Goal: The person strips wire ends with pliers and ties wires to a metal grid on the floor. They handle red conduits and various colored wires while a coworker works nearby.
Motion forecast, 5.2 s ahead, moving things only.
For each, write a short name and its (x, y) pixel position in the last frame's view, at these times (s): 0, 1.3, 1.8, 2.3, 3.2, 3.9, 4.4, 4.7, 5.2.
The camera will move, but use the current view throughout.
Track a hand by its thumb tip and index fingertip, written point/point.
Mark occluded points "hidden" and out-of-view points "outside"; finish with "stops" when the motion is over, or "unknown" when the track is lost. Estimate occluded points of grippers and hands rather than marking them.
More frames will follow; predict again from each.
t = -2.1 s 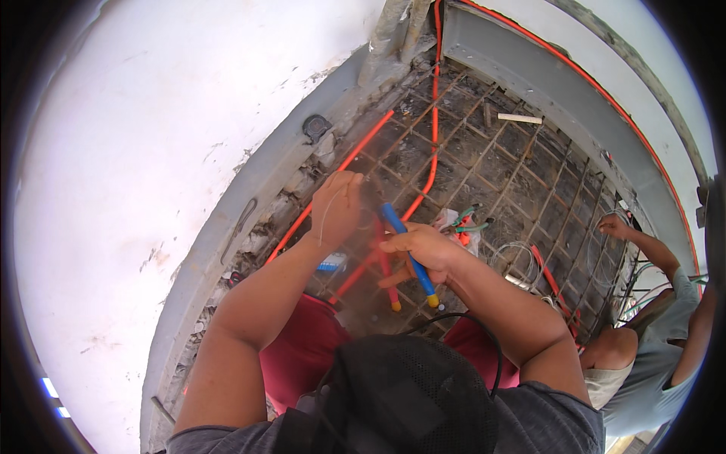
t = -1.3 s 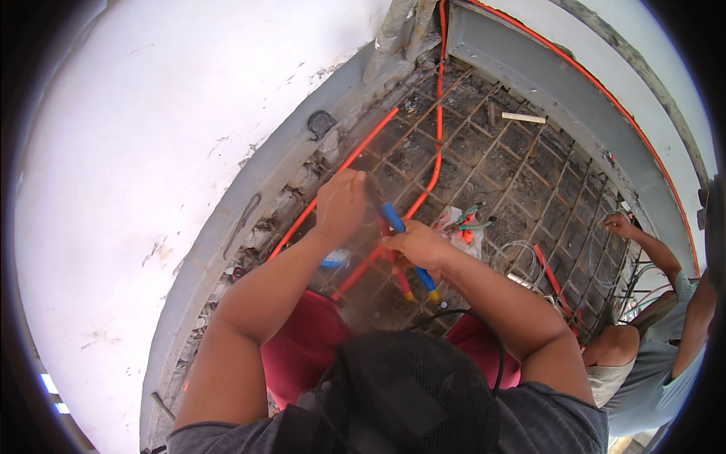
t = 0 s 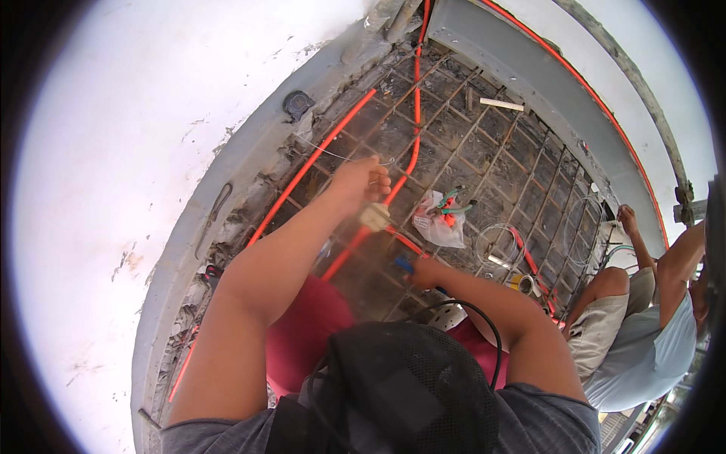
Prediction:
piece of thin metal tie wire: (341, 158) (367, 159) (380, 160) (376, 162) (371, 162) (325, 130) (357, 132) (363, 140) (331, 152)
left hand: (375, 158)/(382, 172) (368, 154)/(375, 172) (372, 155)/(371, 172) (370, 160)/(366, 174) (369, 161)/(370, 167) (369, 148)/(369, 152) (389, 159)/(388, 161) (390, 163)/(389, 164) (348, 172)/(348, 175)
right hand: (405, 279)/(414, 274) (395, 169)/(392, 165) (395, 165)/(392, 161) (390, 169)/(388, 166) (386, 167)/(378, 162) (429, 248)/(432, 247) (441, 240)/(443, 240) (463, 251)/(465, 251) (473, 359)/(473, 361)

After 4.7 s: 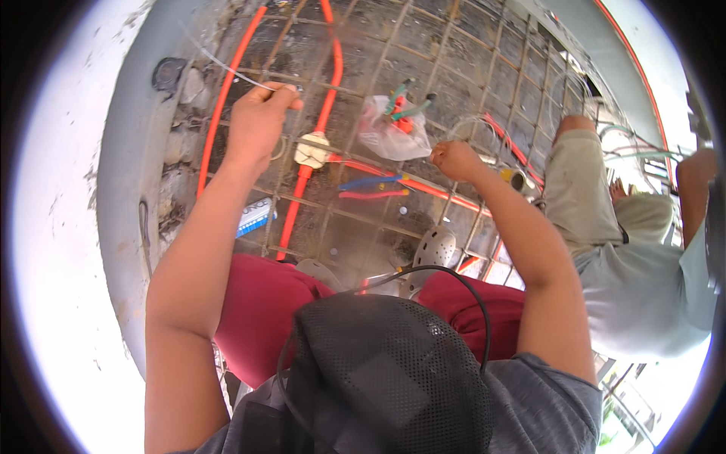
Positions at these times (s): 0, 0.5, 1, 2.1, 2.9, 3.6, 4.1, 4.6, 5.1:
piece of thin metal tie wire: (245, 77) (217, 110) hidden hidden (271, 56) (271, 151) (288, 170) (310, 220) (322, 179)
screwdriver with yellow and black handle: hidden hidden hidden (411, 269) (393, 274) (341, 175) (343, 169) (340, 167) (347, 151)
left hand: (293, 89)/(294, 91) (249, 122)/(252, 125) (215, 156)/(219, 161) (253, 72)/(257, 76) (302, 84)/(301, 89) (309, 172)/(312, 176) (296, 172)/(300, 175) (312, 193)/(312, 200) (311, 190)/(310, 193)
right hand: (433, 159)/(435, 157) (476, 273)/(476, 274) (434, 286)/(435, 285) (439, 381)/(392, 325) (398, 277)/(397, 272) (320, 177)/(323, 176) (323, 176)/(325, 176) (326, 172)/(329, 167) (330, 155)/(332, 154)

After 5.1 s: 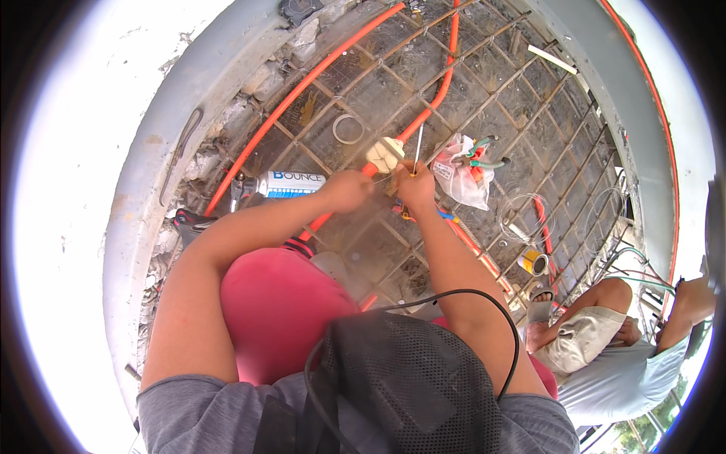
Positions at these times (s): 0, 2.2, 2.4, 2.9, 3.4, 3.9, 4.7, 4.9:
screwdriver with yellow and black handle: (414, 171) (420, 222) (423, 217) (450, 174) (437, 167) (434, 163) (429, 163) (424, 165)
left hand: (369, 189)/(366, 192) (380, 176)/(374, 181) (380, 171)/(377, 175) (382, 172)/(379, 169) stops
right hand: (399, 167)/(401, 167) (409, 209)/(407, 210) (413, 208)/(411, 204) (451, 191)/(450, 167) (444, 173)/(436, 165) (447, 171)/(436, 162) (443, 170)/(433, 164) (442, 173)/(429, 167)

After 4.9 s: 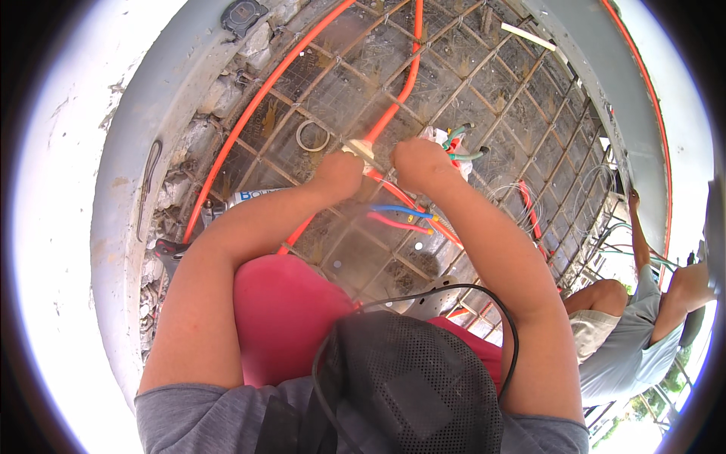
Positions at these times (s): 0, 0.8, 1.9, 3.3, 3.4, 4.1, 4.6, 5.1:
screwdriver with yellow and black handle: (395, 166) (412, 169) (406, 164) (413, 165) stops
right hand: (414, 174)/(400, 168) (428, 182)/(413, 170) (420, 174)/(409, 164) (422, 174)/(413, 165) (422, 174)/(414, 165) (420, 171)/(415, 165) stops

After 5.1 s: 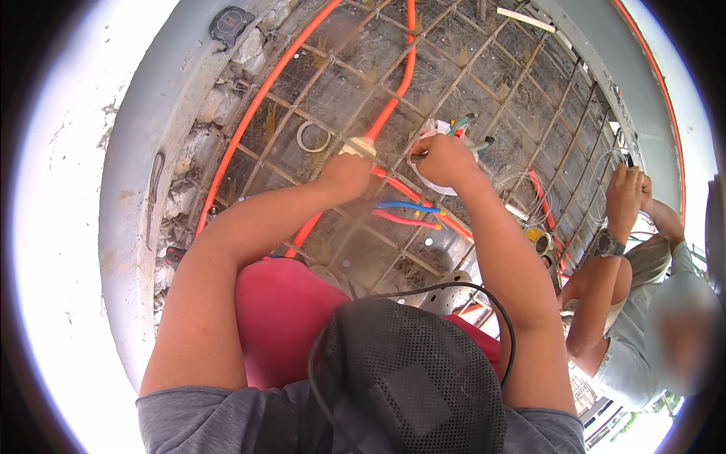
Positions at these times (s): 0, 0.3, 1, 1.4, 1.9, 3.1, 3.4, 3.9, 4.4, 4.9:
screwdriver with yellow and black handle: (416, 157) (415, 157) (406, 159) (413, 163) (413, 165) (404, 161) (396, 169) (406, 167) (396, 164) (415, 167)
left hand: (360, 174)/(357, 172) (361, 173)/(358, 171) (361, 173)/(359, 170) (360, 178)/(358, 172) (360, 175)/(358, 171) (353, 178)/(351, 172) (358, 182)/(355, 177) (350, 176)/(350, 167) (342, 164)/(340, 159) (340, 154)/(332, 151)
right hand: (421, 162)/(417, 157) (419, 162)/(416, 157) (419, 165)/(410, 158) (422, 173)/(414, 163) (423, 173)/(412, 166) (403, 158)/(409, 165) (408, 161)/(414, 161) (412, 171)/(419, 170) (413, 166)/(412, 162) (414, 172)/(411, 167)

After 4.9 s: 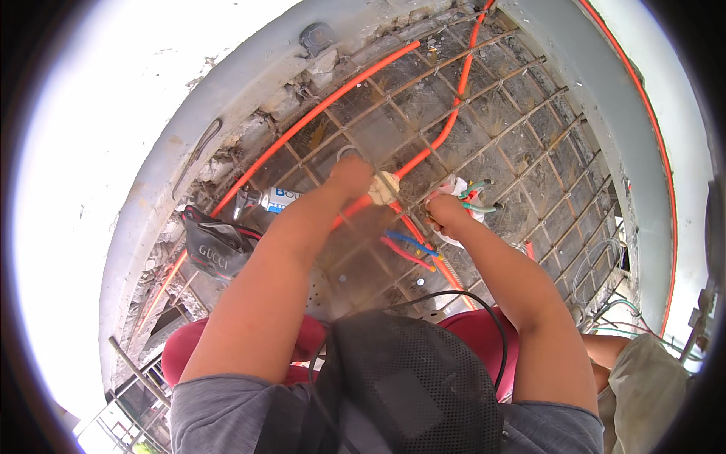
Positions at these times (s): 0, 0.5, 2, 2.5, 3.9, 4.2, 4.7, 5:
screwdriver with yellow and black handle: (428, 212) (432, 213) (425, 203) (429, 209) (422, 206) (423, 205) (428, 205) (413, 204)
right hand: (426, 216)/(425, 211) (424, 210)/(424, 210) (425, 206)/(425, 205) (432, 208)/(430, 211) (424, 208)/(423, 208) (416, 199)/(417, 200) (416, 205)/(417, 202) (422, 206)/(422, 204)

